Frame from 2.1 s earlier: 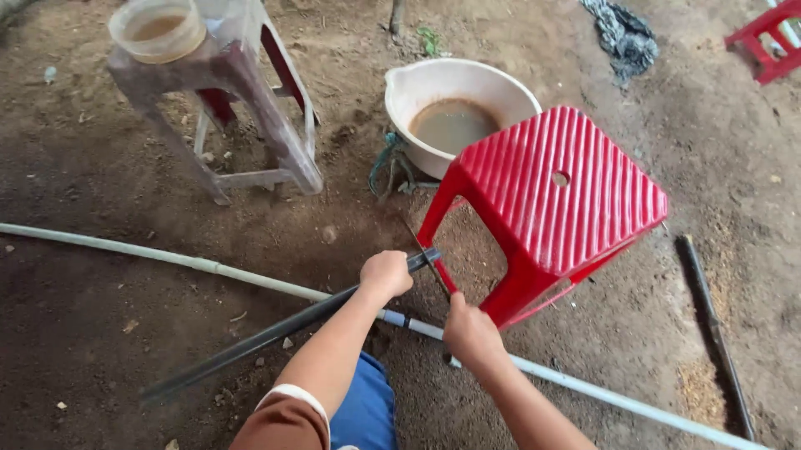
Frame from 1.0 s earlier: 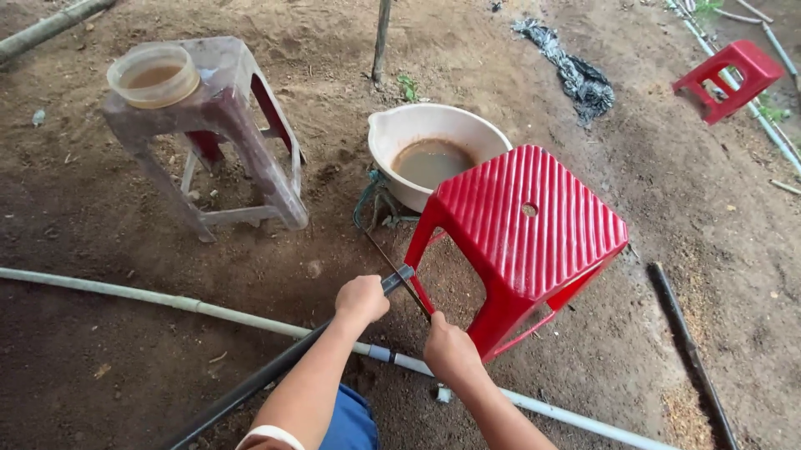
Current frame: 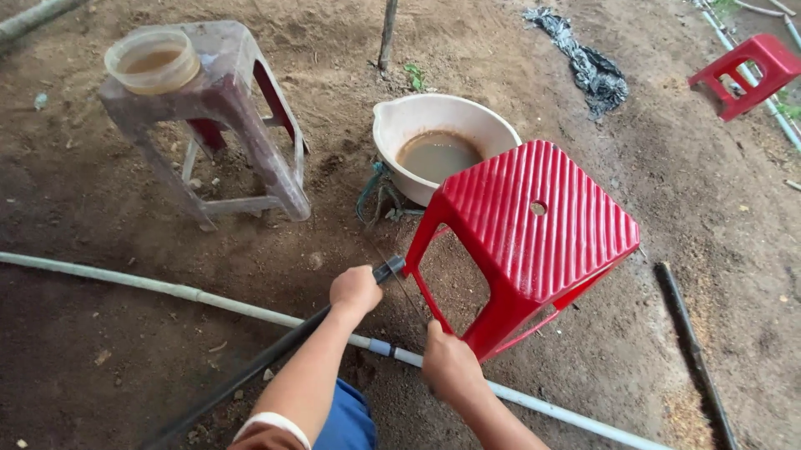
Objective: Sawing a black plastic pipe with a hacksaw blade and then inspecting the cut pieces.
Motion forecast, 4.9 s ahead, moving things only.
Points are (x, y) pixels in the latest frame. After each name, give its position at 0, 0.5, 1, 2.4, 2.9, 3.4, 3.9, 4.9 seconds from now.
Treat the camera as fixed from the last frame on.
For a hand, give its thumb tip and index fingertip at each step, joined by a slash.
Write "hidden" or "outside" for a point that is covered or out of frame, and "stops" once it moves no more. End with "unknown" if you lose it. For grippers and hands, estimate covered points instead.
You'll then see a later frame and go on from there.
long black plastic pipe: (278, 350) (274, 338) (284, 348) (301, 343) (300, 329) (303, 323) (306, 315) (301, 330)
hacksaw blade with black grip: (400, 284) (405, 284) (409, 289) (412, 287) (415, 293) (425, 297) (423, 272) (419, 291)
left hand: (368, 288)/(369, 289) (369, 290)/(369, 289) (368, 288)/(368, 289) (394, 279)/(388, 278) (383, 282)/(382, 280) (387, 285)/(391, 283) (394, 290)/(398, 292) (384, 288)/(385, 287)
right hand: (435, 344)/(434, 343) (437, 352)/(439, 350) (443, 356)/(445, 354) (453, 355)/(447, 359) (450, 344)/(447, 368) (435, 325)/(431, 345) (426, 301)/(421, 322) (433, 319)/(429, 347)

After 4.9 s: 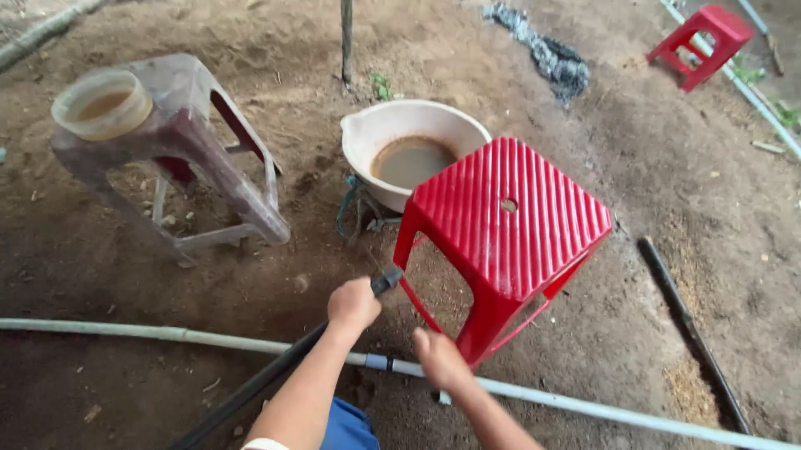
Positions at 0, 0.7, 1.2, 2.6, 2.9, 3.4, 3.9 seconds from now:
long black plastic pipe: (285, 360) (291, 354) (292, 359) (264, 377) (309, 371) (302, 358) (285, 374)
hacksaw blade with black grip: (400, 304) (401, 304) (393, 291) (393, 298) (419, 303) (419, 292) (399, 289)
left hand: (366, 305)/(366, 303) (367, 305)/(370, 304) (367, 305)/(372, 301) (349, 305)/(346, 305) (404, 320)/(389, 318) (393, 323)/(392, 320) (372, 320)/(377, 317)
right hand: (418, 331)/(417, 359) (422, 340)/(425, 372) (425, 342)/(428, 356) (433, 358)/(437, 356) (439, 338)/(442, 336) (435, 331)/(436, 334) (431, 341)/(434, 340)

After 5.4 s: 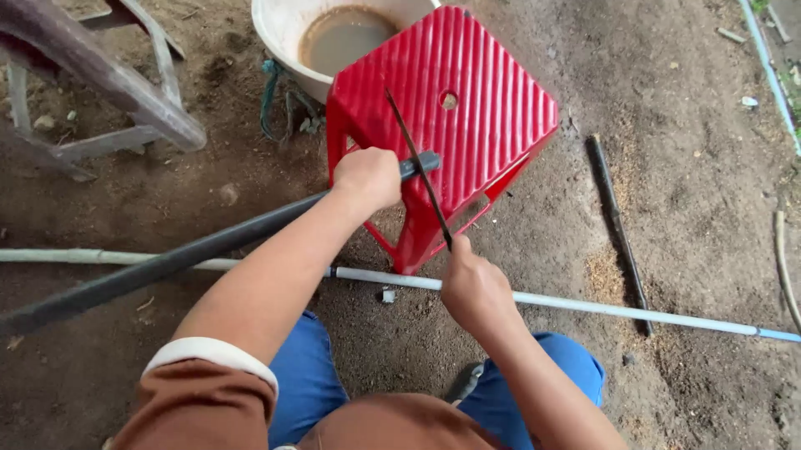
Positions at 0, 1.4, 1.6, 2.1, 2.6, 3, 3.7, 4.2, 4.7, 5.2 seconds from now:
long black plastic pipe: (219, 243) (230, 236) (233, 239) (231, 230) (229, 234) (227, 225) (251, 233) (249, 233) (248, 225) (243, 229)
hacksaw blade with black grip: (421, 172) (425, 190) (412, 150) (419, 163) (421, 187) (416, 178) (418, 150) (420, 172) (425, 164) (432, 185)
left hand: (384, 187)/(377, 184) (380, 196)/(378, 195) (383, 197)/(381, 200) (379, 191)/(377, 195) (379, 195)/(377, 198) (373, 184)/(369, 186) (384, 192)/(382, 192) (380, 186)/(376, 188) (387, 189)/(383, 190) (390, 192)/(386, 191)
right hand: (456, 262)/(456, 258) (460, 283)/(456, 270) (441, 244)/(444, 234) (452, 266)/(453, 254) (452, 281)/(447, 266) (451, 274)/(453, 276) (444, 242)/(445, 234) (450, 261)/(450, 260) (453, 260)/(454, 253) (459, 271)/(460, 266)

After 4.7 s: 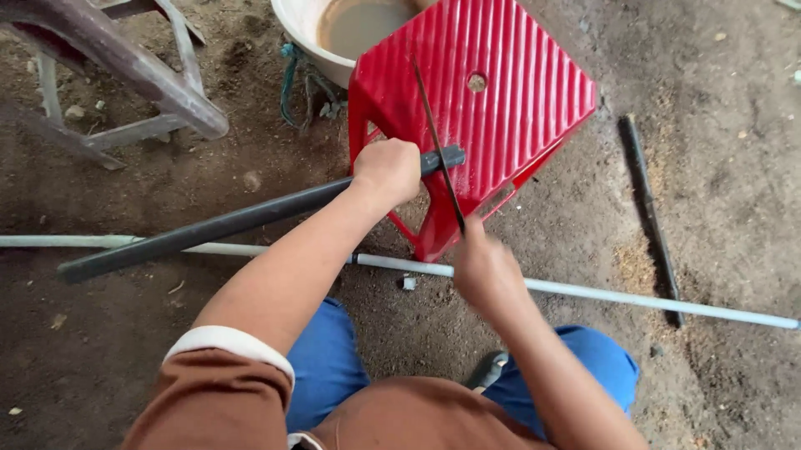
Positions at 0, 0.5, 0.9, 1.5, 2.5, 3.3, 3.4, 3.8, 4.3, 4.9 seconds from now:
long black plastic pipe: (263, 214) (258, 218) (261, 218) (263, 217) (262, 214) (361, 233) (358, 238) (361, 238) (366, 236) (372, 233)
hacksaw blade with black grip: (439, 153) (446, 174) (448, 177) (437, 137) (446, 173) (420, 189) (413, 199) (406, 219) (407, 221) (414, 209)
left hand: (401, 178)/(396, 179) (403, 180)/(399, 180) (404, 183)/(400, 181) (405, 182)/(402, 182) (404, 179)/(401, 175) (418, 202)/(407, 194) (415, 205)/(404, 201) (398, 214)/(396, 219) (400, 219)/(400, 222) (410, 215)/(402, 224)
right hand: (467, 250)/(467, 242) (473, 261)/(474, 256) (474, 268)/(476, 263) (463, 234)/(464, 223) (477, 273)/(475, 261) (466, 263)/(475, 251) (464, 265)/(473, 252) (455, 275)/(464, 264) (455, 274)/(463, 264) (454, 266)/(462, 259)

